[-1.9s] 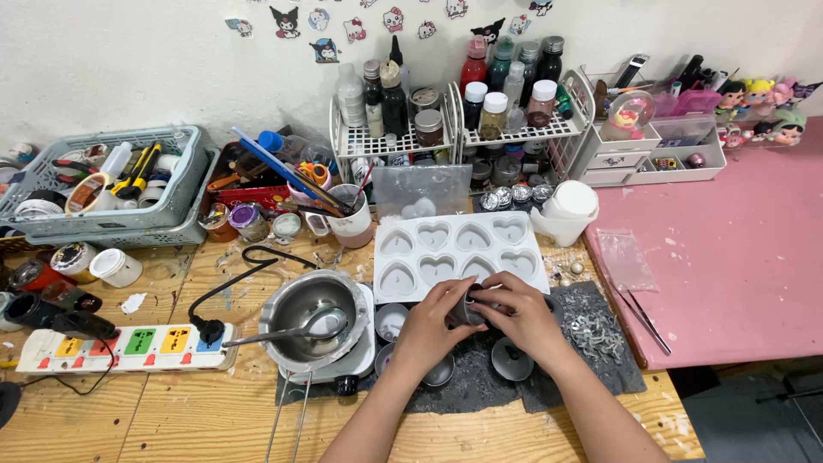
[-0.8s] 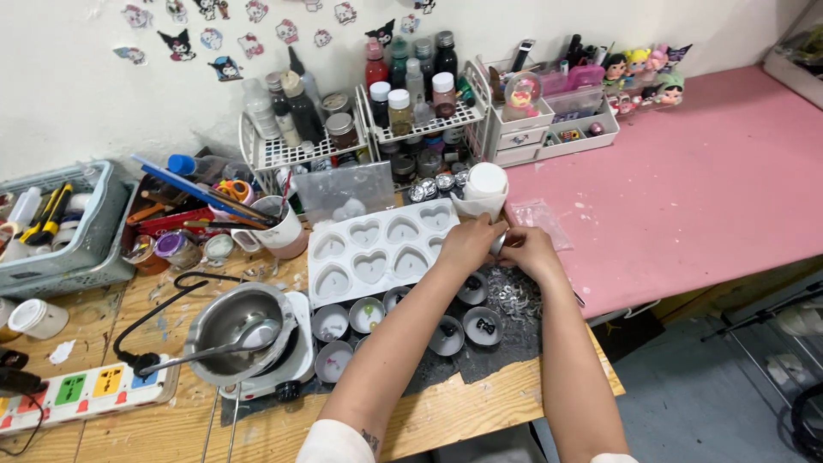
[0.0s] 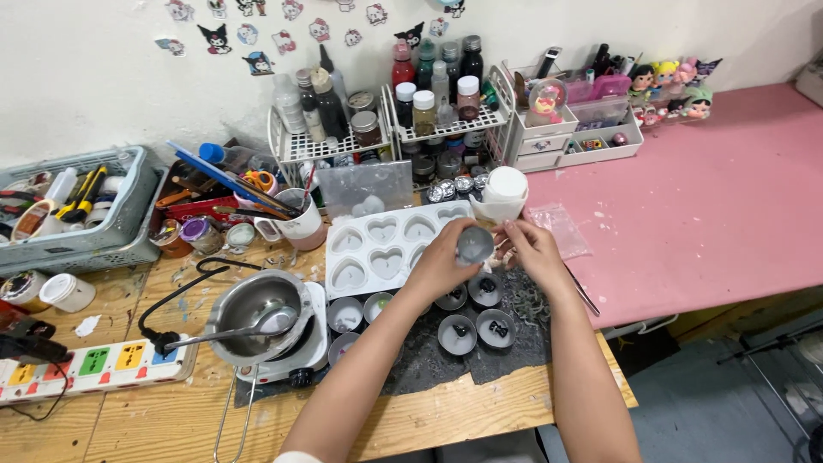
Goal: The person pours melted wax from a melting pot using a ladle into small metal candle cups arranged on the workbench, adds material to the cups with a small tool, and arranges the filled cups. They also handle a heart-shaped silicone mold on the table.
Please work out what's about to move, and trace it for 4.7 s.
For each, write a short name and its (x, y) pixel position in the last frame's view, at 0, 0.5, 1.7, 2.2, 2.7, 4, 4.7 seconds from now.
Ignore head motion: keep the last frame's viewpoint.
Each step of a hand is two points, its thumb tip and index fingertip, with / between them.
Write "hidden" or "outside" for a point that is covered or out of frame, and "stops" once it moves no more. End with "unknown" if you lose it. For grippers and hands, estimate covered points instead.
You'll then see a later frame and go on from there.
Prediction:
small metal candle cup: (475, 244) (407, 280) (415, 328) stops
left hand: (481, 267)/(473, 222) (419, 303)/(410, 256) (400, 309)/(394, 282) (408, 311)/(397, 273) (415, 307)/(408, 262) stops
right hand: (508, 225)/(494, 231) (430, 282)/(426, 270) (423, 300)/(430, 284) (422, 292)/(423, 276) (424, 284)/(427, 269) (419, 285)/(416, 263) (421, 286)/(420, 270)

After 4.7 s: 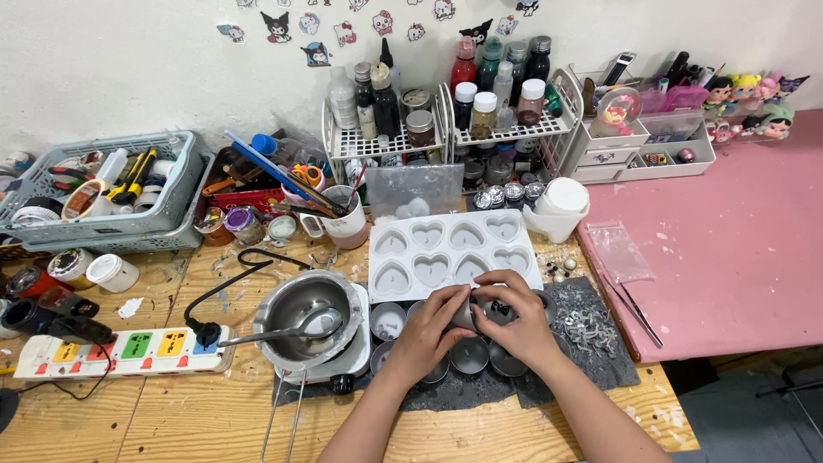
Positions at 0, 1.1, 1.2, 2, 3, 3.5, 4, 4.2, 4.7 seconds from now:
small metal candle cup: (500, 311) (500, 311) (500, 311) (500, 311) (477, 306) (472, 323) (472, 327) (470, 325) (449, 298)
small black charm: hidden (500, 308) (500, 308) (500, 308) (479, 304) hidden hidden hidden (447, 294)
left hand: (471, 336)/(468, 286) (467, 329)/(460, 304) (466, 328)/(459, 307) (459, 320)/(456, 294) (482, 337)/(461, 282) (474, 342)/(469, 299) (476, 348)/(468, 302) (474, 343)/(466, 300) (448, 315)/(441, 277)
right hand: (475, 309)/(477, 292) (565, 271)/(571, 264) (566, 271)/(570, 267) (502, 297)/(506, 289) (490, 295)/(491, 289) (475, 332)/(469, 306) (472, 327)/(471, 311) (469, 326)/(469, 308) (567, 264)/(575, 256)

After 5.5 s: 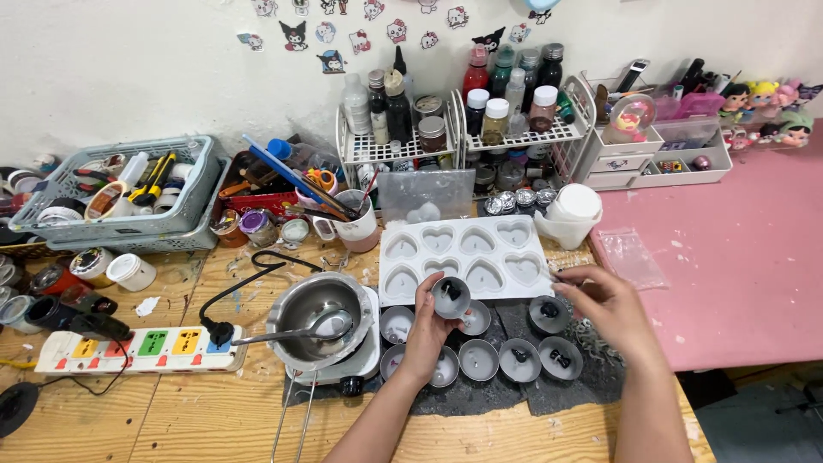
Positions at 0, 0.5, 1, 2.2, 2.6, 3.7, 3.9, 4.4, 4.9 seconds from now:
small metal candle cup: (450, 297) (448, 297) (457, 300) (466, 305) (467, 308) (509, 323) stops
metal tweezers: (575, 284) (482, 295) (494, 303) (591, 280) (589, 280) (567, 297) (562, 300) (558, 289) (567, 288)
small black charm: (451, 291) (449, 292) (463, 303) (570, 273) (564, 273) hidden hidden hidden hidden
left hand: (428, 293)/(443, 274) (436, 296)/(441, 274) (451, 307)/(453, 280) (448, 300)/(460, 283) (448, 300)/(462, 284) (506, 306)/(500, 307) (503, 305)/(498, 288) (509, 319)/(517, 302) (525, 331)/(524, 311)
right hand: (562, 291)/(560, 278) (486, 316)/(487, 300) (482, 316)/(484, 303) (584, 290)/(600, 286) (589, 283)/(597, 281) (557, 300)/(563, 295) (555, 306)/(562, 305) (561, 300)/(561, 297) (566, 292)/(570, 285)

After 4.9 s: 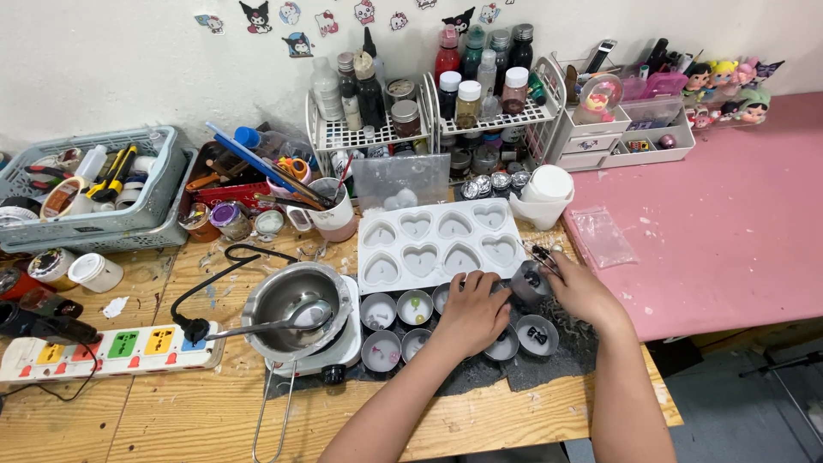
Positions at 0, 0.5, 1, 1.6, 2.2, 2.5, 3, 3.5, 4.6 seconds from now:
small metal candle cup: (531, 282) (475, 280) (456, 278) (459, 283) (457, 282) (454, 282) (450, 280) (456, 283) (467, 278)
metal tweezers: (545, 264) (511, 270) (486, 278) (489, 287) (489, 284) (494, 291) (486, 293) (485, 299) (573, 260)
small black charm: (532, 278) (473, 268) hidden hidden (452, 288) hidden hidden hidden (543, 249)
left hand: (506, 311)/(505, 291) (478, 308)/(467, 260) (470, 300)/(446, 256) (474, 300)/(447, 264) (467, 304)/(446, 260) (459, 298)/(451, 263) (457, 294)/(443, 259) (465, 302)/(451, 263) (469, 304)/(462, 255)
right hand: (545, 272)/(549, 264) (494, 282)/(497, 260) (490, 290)/(488, 269) (488, 289)/(485, 282) (488, 292)/(487, 280) (489, 299)/(488, 288) (486, 298)/(476, 301) (481, 304)/(474, 307) (562, 268)/(581, 266)

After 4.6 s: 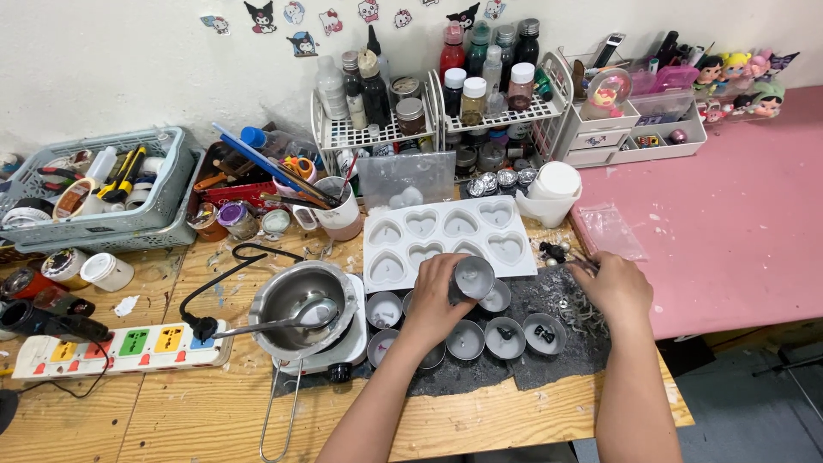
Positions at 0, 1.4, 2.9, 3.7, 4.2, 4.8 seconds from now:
small metal candle cup: (472, 279) (528, 294) stops
small metal candle cup: (544, 334) (544, 334) (465, 293) (434, 294) (445, 297) (438, 296)
metal tweezers: (580, 261) (537, 273) (493, 284) (470, 297) (471, 301) (558, 262)
small black charm: (544, 333) (544, 333) (460, 286) (427, 282) (437, 290) (524, 239)
left hand: (473, 306)/(467, 256) (509, 333)/(493, 287) (470, 326)/(449, 267) (444, 314)/(423, 269) stops
right hand: (568, 269)/(588, 267) (534, 286)/(546, 284) (466, 322)/(476, 275) (474, 310)/(469, 283) (464, 304)/(464, 288) (544, 274)/(546, 262)

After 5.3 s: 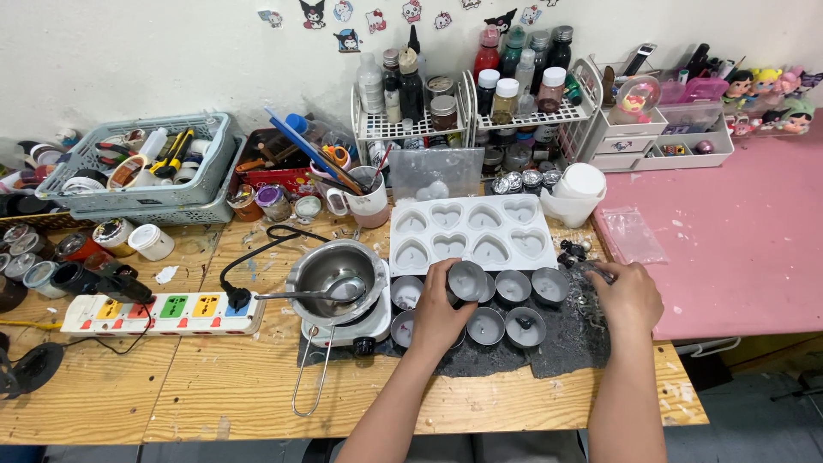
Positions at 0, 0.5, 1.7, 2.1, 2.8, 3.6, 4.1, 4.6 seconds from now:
small metal candle cup: (467, 282) (477, 289) (485, 290) (483, 292) (483, 291) (449, 263) (532, 290) (560, 322)
metal tweezers: (595, 269) (522, 272) (515, 285) (516, 289) (517, 289) (503, 251) (556, 278) (584, 303)
left hand: (476, 304)/(457, 259) (484, 316)/(475, 264) (370, 349)/(343, 358) (371, 350)/(353, 365) (372, 351)/(355, 365) (428, 243)/(454, 246) (478, 274)/(492, 268) (525, 359)/(513, 309)
right hand: (587, 276)/(599, 270) (507, 282)/(505, 272) (504, 289)/(504, 279) (501, 289)/(505, 283) (503, 291)/(506, 283) (496, 265)/(497, 239) (556, 291)/(558, 283) (571, 313)/(586, 297)

